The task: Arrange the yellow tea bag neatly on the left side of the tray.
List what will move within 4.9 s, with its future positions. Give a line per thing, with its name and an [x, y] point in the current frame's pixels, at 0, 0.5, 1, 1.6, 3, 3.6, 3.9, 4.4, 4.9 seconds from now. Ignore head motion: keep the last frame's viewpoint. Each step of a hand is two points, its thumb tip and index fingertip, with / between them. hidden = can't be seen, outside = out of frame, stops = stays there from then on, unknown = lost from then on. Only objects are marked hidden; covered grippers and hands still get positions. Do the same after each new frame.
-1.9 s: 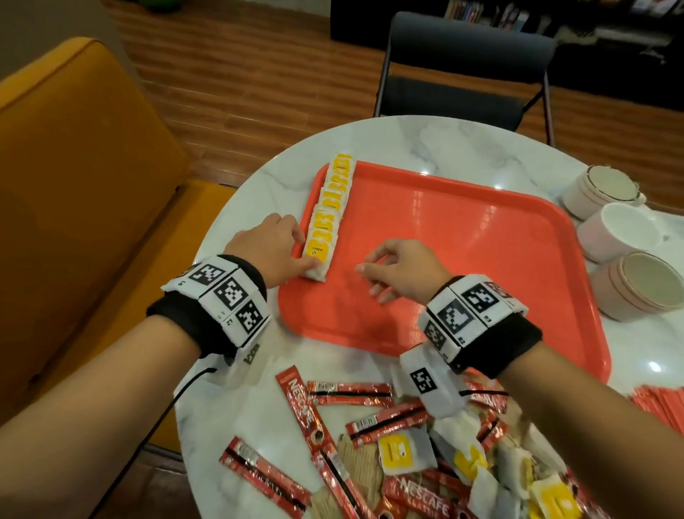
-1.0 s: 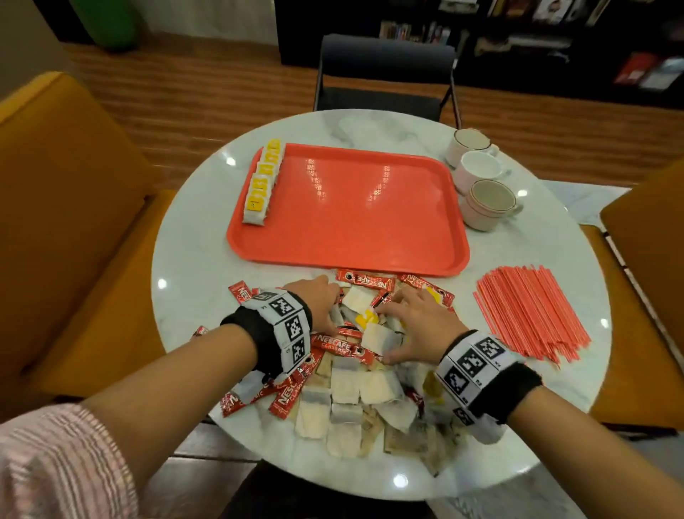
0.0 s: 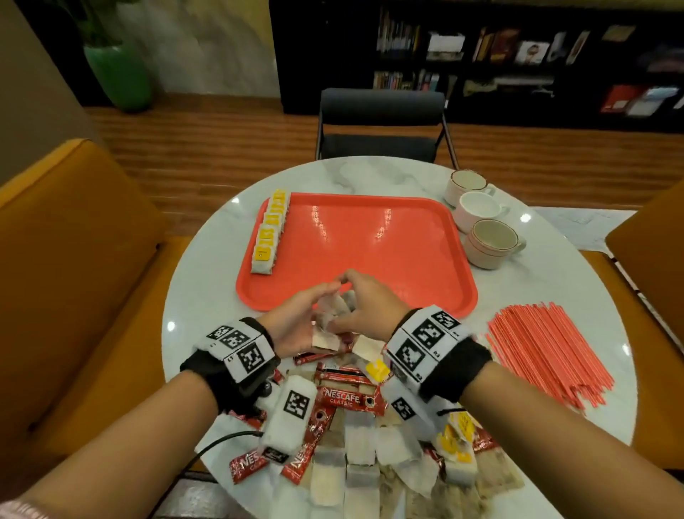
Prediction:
white tea bag with yellow tag: [342, 303] [295, 292] [271, 285] [267, 288] [261, 276] [261, 263] [261, 264] [259, 249] hidden
white tea bag with yellow tag: hidden [252, 315] [229, 305] hidden hidden hidden hidden [243, 258] [253, 263]
left hand: [345, 288]/[354, 301] [268, 302]/[278, 281] [258, 281]/[255, 268] [271, 284]/[271, 294] [253, 281]/[260, 284] [265, 270]/[250, 267] [262, 267]/[246, 268] [245, 229]/[252, 237] [241, 241]/[245, 245]
right hand: [325, 321]/[330, 281] [290, 303]/[288, 284] [268, 280]/[275, 296] [265, 258]/[271, 293] [267, 273]/[270, 269] [265, 258]/[271, 255] [267, 256]/[274, 251] [229, 267]/[244, 255] [255, 260]/[259, 261]

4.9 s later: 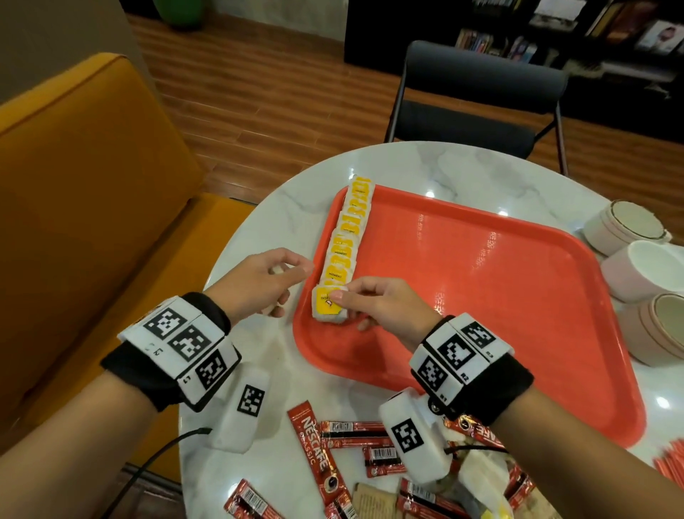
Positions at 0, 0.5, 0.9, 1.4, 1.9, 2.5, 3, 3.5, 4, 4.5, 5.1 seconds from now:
white tea bag with yellow tag: [328, 303] [335, 310] [335, 322] [330, 312] stops
white tea bag with yellow tag: hidden hidden hidden hidden hidden hidden [324, 303] [329, 312] [326, 314] [329, 332] [324, 341]
left hand: [313, 260]/[316, 265] [328, 299]/[328, 305] [331, 291]/[332, 296] [320, 308]/[322, 311] [338, 316]/[306, 304] [341, 255]/[329, 275] [323, 274]/[344, 270] [337, 299]/[337, 295] [338, 286]/[330, 287] [328, 327]/[335, 310] [326, 334]/[323, 324]
right hand: [329, 294]/[334, 300] [337, 298]/[339, 300] [336, 308]/[335, 310] [336, 308]/[345, 306] [333, 297]/[344, 299] [325, 301]/[332, 284] [322, 299]/[326, 281] [328, 303]/[325, 291] [321, 316]/[325, 330] [352, 281]/[350, 292] [336, 335]/[338, 324]

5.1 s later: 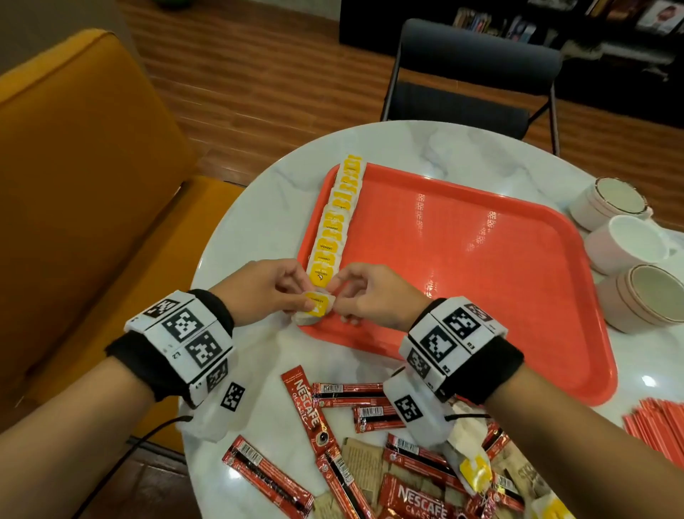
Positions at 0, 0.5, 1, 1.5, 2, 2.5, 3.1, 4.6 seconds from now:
white tea bag with yellow tag: [314, 307] [316, 300] [319, 303] [316, 294] stops
white tea bag with yellow tag: hidden hidden hidden hidden hidden [469, 450] [500, 446] hidden
left hand: [317, 303]/[314, 294] [316, 282]/[307, 269] [322, 309]/[302, 286] [325, 300]/[298, 281] [360, 331]/[348, 316] [428, 499]/[417, 448] [492, 471]/[501, 408] [343, 387]/[380, 388]
right hand: [326, 305]/[328, 293] [319, 286]/[323, 287] [321, 289]/[327, 286] [321, 271]/[321, 272] [412, 367]/[410, 369] [463, 474]/[449, 415] [487, 480]/[476, 409] [414, 403]/[435, 401]

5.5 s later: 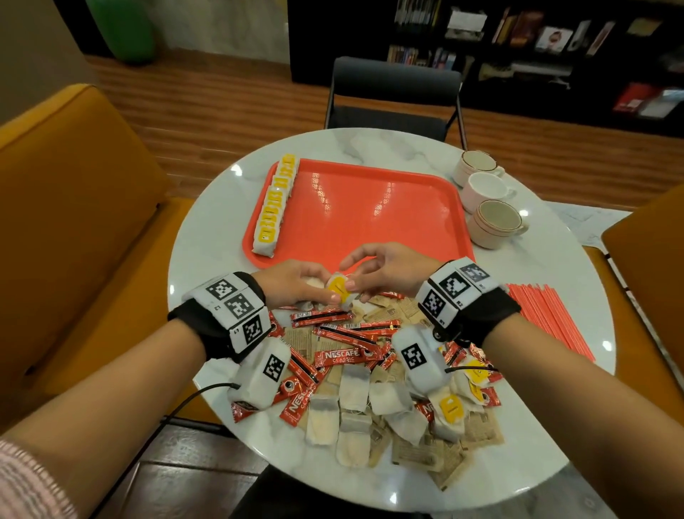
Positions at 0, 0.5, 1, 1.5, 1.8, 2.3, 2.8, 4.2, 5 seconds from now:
white tea bag with yellow tag: [339, 289] [339, 295] [338, 267] [316, 236] [304, 219] [309, 196] [310, 170] [292, 140] [292, 140]
white tea bag with yellow tag: hidden hidden [307, 274] [292, 243] [284, 229] [245, 193] [235, 172] [267, 175] [268, 160]
white tea bag with yellow tag: hidden hidden hidden hidden hidden [237, 197] [228, 177] [255, 180] [250, 179]
left hand: [340, 303]/[338, 294] [339, 303]/[333, 298] [332, 267]/[329, 261] [314, 234]/[312, 224] [307, 221]/[310, 215] [261, 184]/[263, 177] [248, 158]/[248, 151] [272, 162]/[275, 150] [256, 156]/[247, 148]
right hand: [344, 286]/[339, 272] [348, 278]/[347, 280] [338, 263]/[335, 264] [315, 230]/[315, 251] [304, 214]/[309, 222] [314, 193]/[315, 191] [316, 163]/[314, 162] [268, 173]/[264, 167] [265, 169]/[260, 162]

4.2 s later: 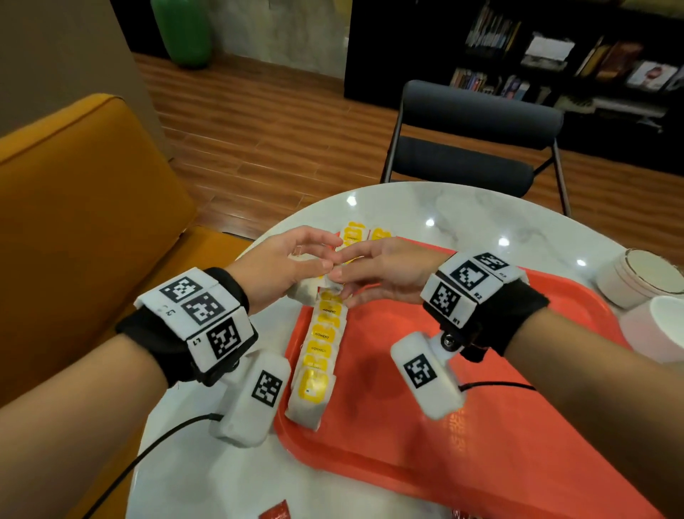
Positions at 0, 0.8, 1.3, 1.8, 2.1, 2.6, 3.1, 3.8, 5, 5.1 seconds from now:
white tea bag with yellow tag: [326, 282] [333, 271] [333, 253] [334, 253] [342, 270] [378, 275] [379, 246] stops
white tea bag with yellow tag: [306, 289] [296, 275] [302, 283] [308, 292] [304, 282] [297, 267] [290, 254] [285, 252] [317, 255] [326, 260]
left hand: [337, 260]/[345, 242] [311, 242]/[298, 224] [322, 231]/[352, 239] [329, 234]/[337, 246] [338, 254]/[339, 264] [316, 253]/[325, 239] [310, 229]/[320, 233] [306, 231]/[319, 238] [332, 249]/[345, 255] [342, 256]/[354, 266]
right hand: [328, 279]/[323, 267] [327, 282]/[319, 266] [321, 254]/[314, 247] [330, 243]/[326, 253] [351, 255]/[355, 252] [384, 266]/[386, 269] [387, 236]/[386, 235] [388, 231]/[386, 234] [368, 220]/[366, 211] [348, 239]/[340, 223]

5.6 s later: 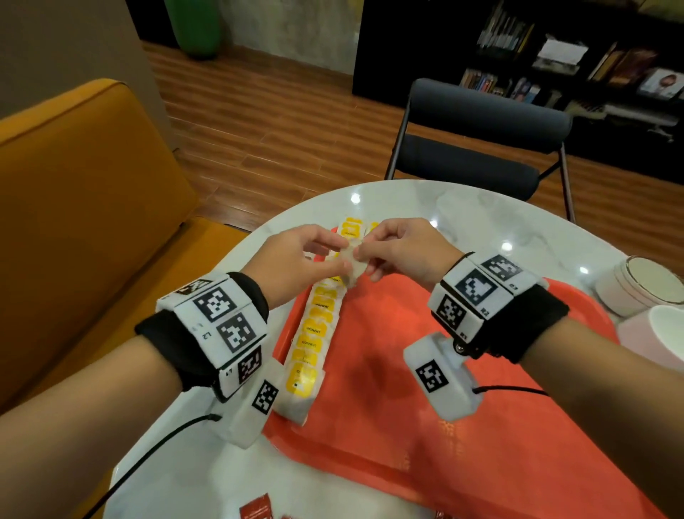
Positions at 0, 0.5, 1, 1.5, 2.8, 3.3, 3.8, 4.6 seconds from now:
white tea bag with yellow tag: [351, 261] [340, 260] [364, 270] [374, 253] stops
left hand: [354, 259]/[350, 240] [346, 248]/[346, 242] [341, 242]/[344, 243] [320, 235]/[335, 236] [376, 372]/[386, 356] outside outside outside
right hand: [354, 256]/[363, 252] [357, 244]/[352, 230] [370, 254]/[374, 256] [382, 233]/[382, 235] [465, 358]/[476, 346] outside outside outside

